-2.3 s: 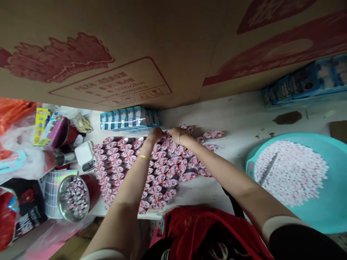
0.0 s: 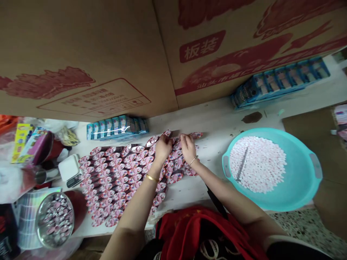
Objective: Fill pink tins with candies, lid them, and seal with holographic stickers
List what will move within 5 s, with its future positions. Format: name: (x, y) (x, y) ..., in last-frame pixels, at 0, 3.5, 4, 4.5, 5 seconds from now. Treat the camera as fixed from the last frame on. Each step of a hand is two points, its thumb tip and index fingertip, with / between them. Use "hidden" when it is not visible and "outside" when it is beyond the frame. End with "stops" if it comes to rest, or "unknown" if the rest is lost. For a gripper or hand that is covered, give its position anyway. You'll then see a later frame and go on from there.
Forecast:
holographic sticker sheet: (31, 215) outside outside (46, 241) (149, 213)
left hand: (173, 140)/(171, 141) outside outside unknown
right hand: (181, 138)/(177, 135) outside unknown

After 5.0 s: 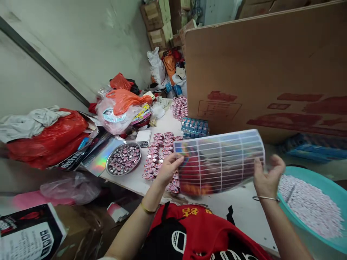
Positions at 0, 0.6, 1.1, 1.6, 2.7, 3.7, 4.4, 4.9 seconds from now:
holographic sticker sheet: (220, 163) (205, 175) (165, 174) (161, 168) stops
holographic sticker strip: hidden hidden hidden hidden hidden hidden (172, 144) (167, 140)
left hand: (183, 158)/(184, 159) (178, 157)/(181, 145) (160, 148)/(160, 148) (149, 143)/(148, 145) (174, 143)/(176, 144) (170, 149)/(170, 150) (172, 147)/(174, 140) (163, 138)/(158, 133)

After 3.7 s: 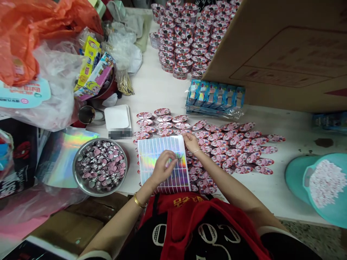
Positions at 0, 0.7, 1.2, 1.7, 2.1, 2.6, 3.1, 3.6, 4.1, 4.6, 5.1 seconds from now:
holographic sticker strip: hidden (174, 138) (165, 139) (146, 122) (144, 116) stops
holographic sticker strip: hidden hidden hidden (131, 109) (131, 101) (132, 107) (140, 122) (144, 122) stops
left hand: (176, 157)/(176, 157) (175, 145)/(177, 133) (159, 141)/(145, 128) (141, 122)/(127, 114) (138, 117)/(128, 105) (132, 114)/(129, 112) (135, 121)/(134, 124) (139, 123)/(137, 124) (168, 139)/(167, 135) (168, 138)/(172, 134) (169, 154)/(169, 153)
right hand: (182, 132)/(185, 139) (182, 133)/(183, 140) (183, 133)/(178, 132) (152, 118)/(154, 122) (148, 114)/(150, 117) (148, 113)/(149, 105) (146, 119)/(148, 122) (150, 121)/(149, 118) (175, 128)/(174, 125) (172, 133)/(174, 139) (175, 131)/(176, 136)

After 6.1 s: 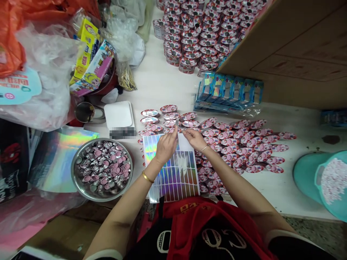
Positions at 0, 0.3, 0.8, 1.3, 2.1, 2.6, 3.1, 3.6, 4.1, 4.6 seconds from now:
holographic sticker strip: hidden hidden hidden (165, 134) (166, 110) (167, 108) stops
holographic sticker strip: (177, 124) (170, 123) (158, 120) (144, 117) (151, 94) (155, 94) (160, 102) (166, 112) (169, 116) (170, 116)
left hand: (177, 140)/(177, 126) (178, 144)/(179, 130) (177, 141)/(178, 128) (158, 136)/(143, 124) (159, 110)/(148, 99) (160, 110)/(152, 97) unknown
right hand: (183, 131)/(183, 137) (184, 131)/(184, 137) (183, 130)/(184, 136) (181, 131)/(182, 126) (172, 109)/(173, 112) (172, 106)/(173, 109) (176, 107)/(176, 106) (178, 107)/(176, 114) (176, 114)/(177, 118) (178, 115)/(177, 109)

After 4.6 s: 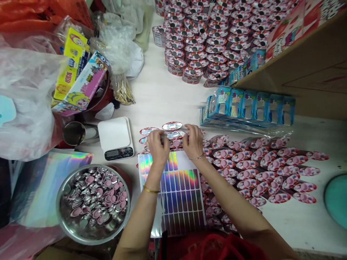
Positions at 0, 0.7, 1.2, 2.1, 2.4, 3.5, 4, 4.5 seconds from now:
holographic sticker sheet: (172, 192) (195, 207) (209, 200) (212, 195) (209, 192) stops
holographic sticker strip: hidden hidden hidden (211, 180) (191, 169) (177, 142) stops
holographic sticker strip: hidden hidden hidden hidden (165, 149) (161, 126) (166, 142) (179, 153)
left hand: (166, 138)/(165, 134) (182, 168)/(185, 160) (212, 191)/(211, 187) (205, 179)/(194, 163) (186, 168)/(165, 154) (169, 143)/(158, 131) (169, 146)/(166, 143) (171, 154)/(170, 156)
right hand: (185, 134)/(184, 127) (188, 160)/(191, 166) (212, 154)/(213, 160) (213, 154)/(211, 153) (201, 167)/(200, 165) (184, 140)/(185, 143) (190, 143)/(189, 133) (186, 150)/(187, 155)

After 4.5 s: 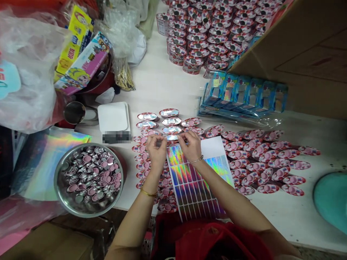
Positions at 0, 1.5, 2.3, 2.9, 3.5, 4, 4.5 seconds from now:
holographic sticker sheet: (201, 179) (203, 181) (206, 182) stops
holographic sticker strip: hidden hidden hidden hidden (173, 159) (148, 135) (150, 134)
holographic sticker strip: hidden hidden hidden hidden (147, 140) (128, 117) (136, 115)
left hand: (165, 138)/(164, 140) (189, 147)/(187, 144) (194, 155)/(194, 142) (196, 161)/(199, 146) (167, 158)/(146, 144) (141, 135)/(125, 123) (143, 133)/(134, 120)
right hand: (179, 135)/(180, 140) (196, 144)/(194, 143) (201, 139)/(200, 144) (201, 140)/(199, 144) (184, 157)/(183, 159) (155, 135)/(156, 138) (158, 135)/(158, 133)

